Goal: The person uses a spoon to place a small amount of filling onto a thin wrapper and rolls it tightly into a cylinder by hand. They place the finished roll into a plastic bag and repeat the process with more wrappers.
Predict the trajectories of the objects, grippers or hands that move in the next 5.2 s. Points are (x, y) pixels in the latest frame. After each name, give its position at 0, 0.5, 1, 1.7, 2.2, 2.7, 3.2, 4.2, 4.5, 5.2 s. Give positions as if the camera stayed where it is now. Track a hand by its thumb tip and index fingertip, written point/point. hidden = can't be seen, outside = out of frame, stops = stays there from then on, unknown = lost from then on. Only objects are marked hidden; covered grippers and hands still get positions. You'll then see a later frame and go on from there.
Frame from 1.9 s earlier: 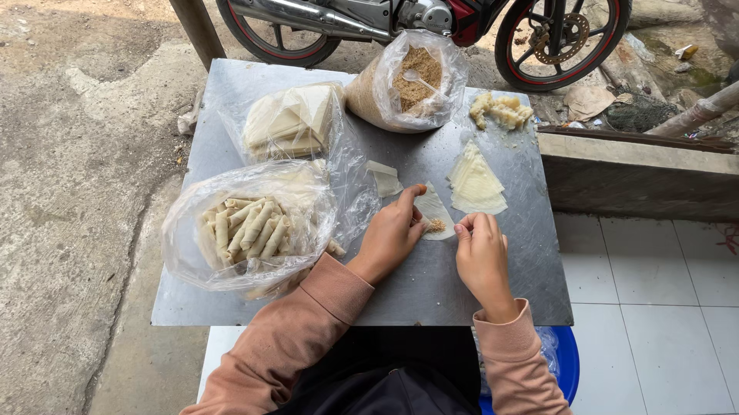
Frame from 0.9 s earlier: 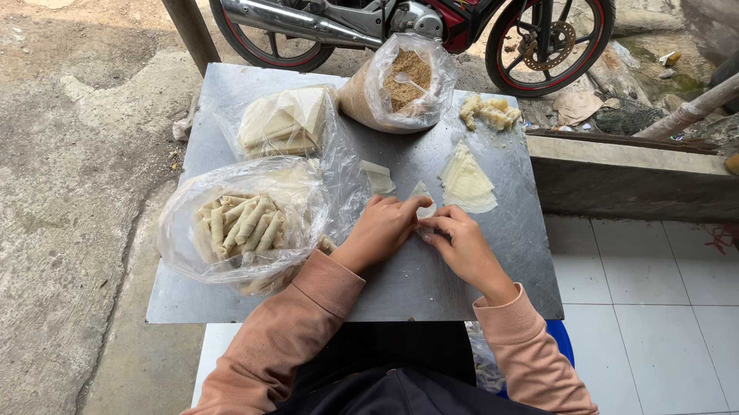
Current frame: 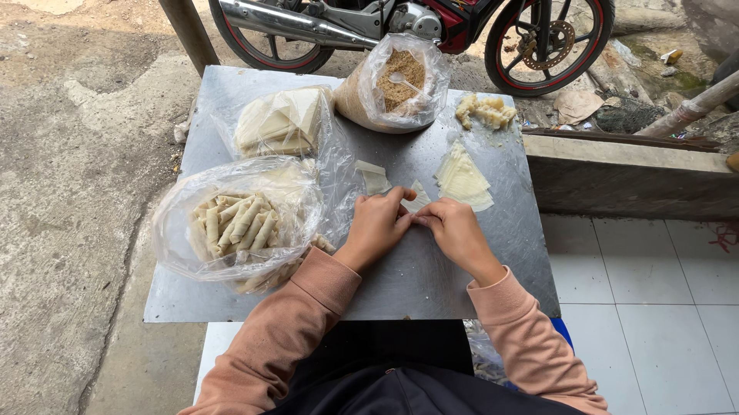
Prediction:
thin triangular pastry wrapper: (417, 202) (416, 201) (414, 203) (414, 202) (417, 200) (412, 200) (416, 201) (423, 163) (428, 171) (219, 232)
left hand: (411, 216)/(411, 199) (411, 216)/(415, 207) (415, 218)/(402, 189) (412, 210)/(402, 190) (414, 208)/(407, 188) (407, 199)/(410, 184) (407, 200)/(415, 182) (409, 162)/(405, 150) (415, 175)/(403, 156) (226, 243)/(207, 221)
right hand: (420, 218)/(420, 213) (420, 219)/(421, 216) (414, 219)/(425, 216) (418, 211)/(425, 207) (423, 207)/(428, 203) (420, 210)/(424, 203) (421, 207)/(425, 199) (417, 169)/(429, 149) (423, 181)/(432, 152) (438, 204)/(446, 204)

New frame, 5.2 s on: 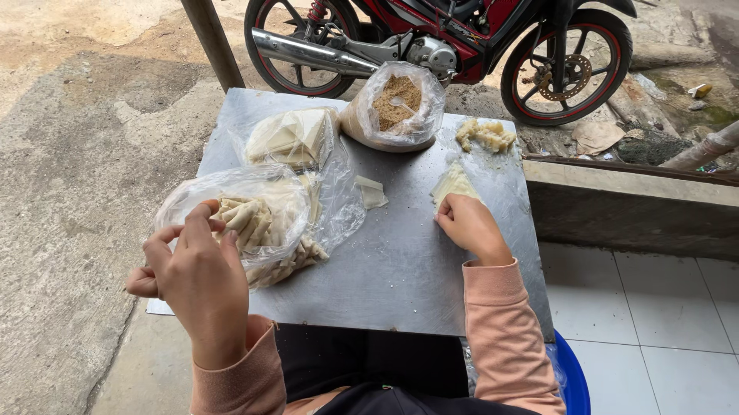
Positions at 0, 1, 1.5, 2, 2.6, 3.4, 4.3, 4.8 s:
thin triangular pastry wrapper: (454, 188) (502, 194) (411, 197) (425, 222) (416, 216) stops
small clear plastic spoon: (405, 107) (405, 107) (405, 107) (405, 107) (420, 89) (433, 88) (443, 220) (444, 226)
left hand: (227, 233)/(211, 212) (462, 205)/(465, 185) (405, 184)/(406, 185) (417, 222)/(415, 192) (404, 227)/(399, 189) (402, 224)/(400, 193) (391, 221)/(395, 195) (388, 219)/(394, 194)
right hand: (437, 216)/(445, 216) (532, 174)/(531, 180) (418, 199)/(424, 199) (434, 121)/(449, 115) (428, 68)/(427, 66) (460, 83)/(448, 85) (476, 220)/(464, 217) (472, 228)/(463, 223)

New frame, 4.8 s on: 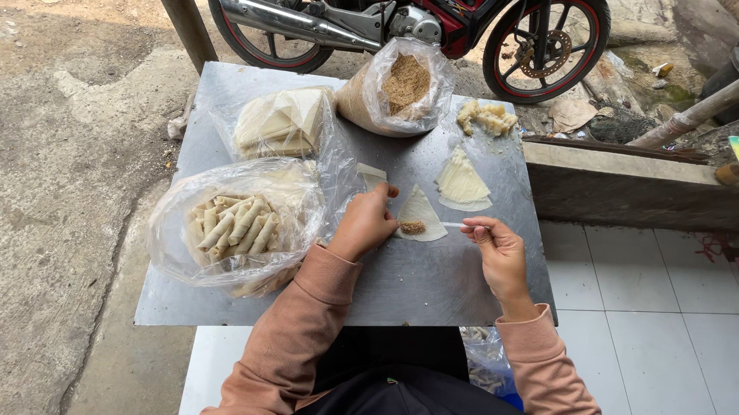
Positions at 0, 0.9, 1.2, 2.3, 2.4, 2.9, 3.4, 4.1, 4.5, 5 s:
left hand: (389, 219)/(394, 191) (401, 219)/(403, 192) (410, 224)/(409, 195) (409, 229)/(417, 205) (408, 224)/(416, 202) (412, 230)/(415, 209) (407, 228)/(411, 209) (407, 226)/(415, 204) (412, 221)/(402, 191) (408, 217)/(404, 194)
right hand: (477, 227)/(466, 221) (445, 160)/(453, 146) (441, 233)/(452, 225) (412, 244)/(411, 227) (411, 245)/(412, 227) (413, 235)/(413, 226) (412, 237)/(411, 229) (416, 232)/(417, 230) (411, 227)/(417, 223) (415, 218)/(418, 218)

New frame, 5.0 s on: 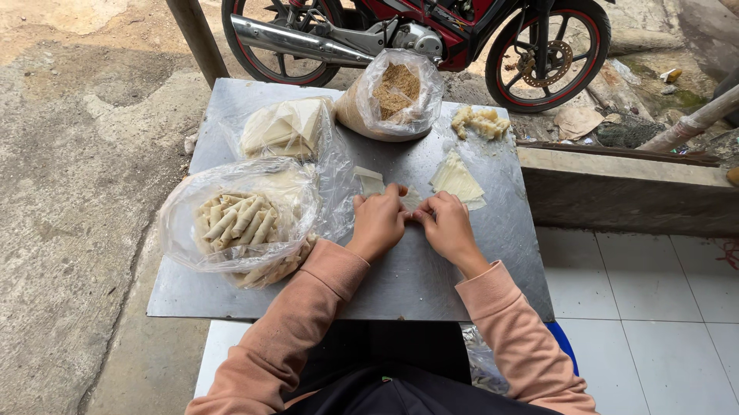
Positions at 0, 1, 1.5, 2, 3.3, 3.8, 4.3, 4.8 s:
thin triangular pastry wrapper: (411, 205) (413, 204) (410, 198) (412, 197) (233, 213) (241, 217) hidden hidden
thin triangular pastry wrapper: hidden hidden hidden hidden (454, 177) (459, 182) (504, 177) (417, 221)
left hand: (409, 213)/(405, 191) (408, 208)/(411, 189) (402, 198)/(405, 181) (400, 197)/(412, 174) (219, 232)/(186, 200) (259, 219)/(224, 187) (463, 183)/(460, 165) (407, 215)/(403, 191)
right hand: (416, 214)/(419, 214) (419, 216)/(422, 208) (429, 208)/(415, 199) (438, 216)/(415, 197) (448, 200)/(437, 193) (468, 191)/(466, 188) (518, 167)/(519, 164) (450, 179)/(445, 175)

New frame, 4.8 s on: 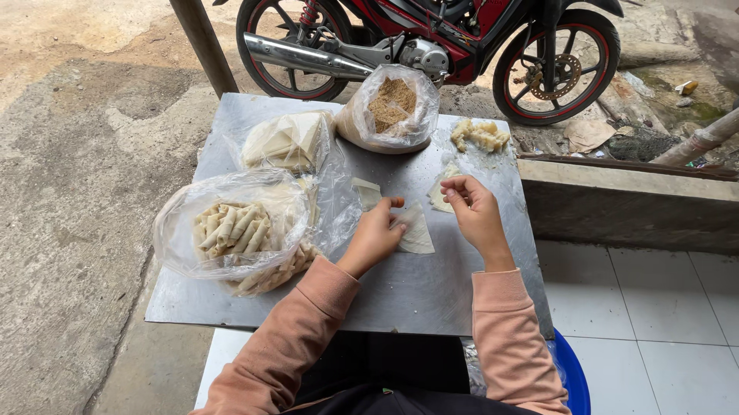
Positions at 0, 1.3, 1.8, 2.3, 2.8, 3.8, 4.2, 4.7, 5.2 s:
small clear plastic spoon: hidden hidden hidden hidden hidden (448, 240) (447, 119) hidden hidden
left hand: (404, 224)/(400, 200) (398, 234)/(396, 204) (398, 231)/(394, 203) (393, 228)/(391, 203) (388, 232)/(389, 206) (391, 225)/(388, 206) (386, 233)/(391, 202) (400, 233)/(393, 198) (399, 235)/(392, 198)
right hand: (447, 189)/(442, 185) (410, 81)/(413, 81) (440, 90)/(435, 93) (466, 94)/(455, 97) (485, 209)/(474, 206) (477, 244)/(470, 235) (477, 120)/(470, 117) (432, 211)/(436, 201) (433, 244)/(440, 243)

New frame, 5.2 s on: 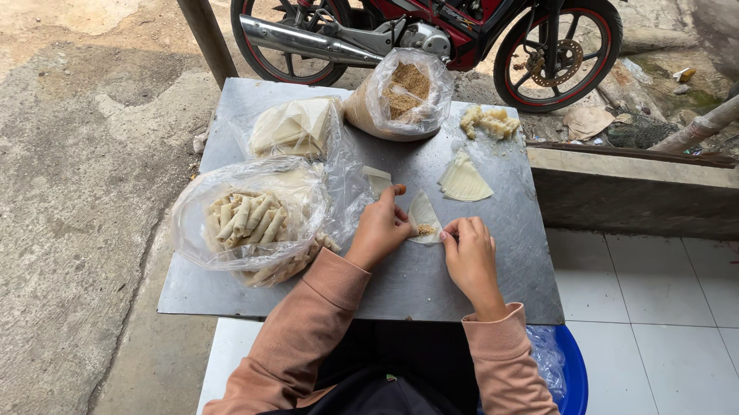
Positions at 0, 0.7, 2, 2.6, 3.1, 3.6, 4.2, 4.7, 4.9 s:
thin triangular pastry wrapper: (424, 221) (421, 217) (418, 213) (420, 214) (417, 211) (420, 209) (416, 214) stops
left hand: (408, 225)/(401, 188) (411, 224)/(403, 185) (410, 226)/(417, 202) (414, 232)/(420, 205) (413, 229)/(414, 203) (414, 232)/(418, 206) (407, 220)/(414, 199) (411, 215)/(409, 198) (417, 217)/(408, 196)
right hand: (442, 233)/(449, 232) (430, 225)/(427, 220) (416, 240)/(414, 227) (421, 228)/(417, 224) (419, 223)/(416, 221) (422, 230)/(423, 224) (418, 225)/(424, 222) (420, 218)/(424, 217) (420, 216)/(424, 214)

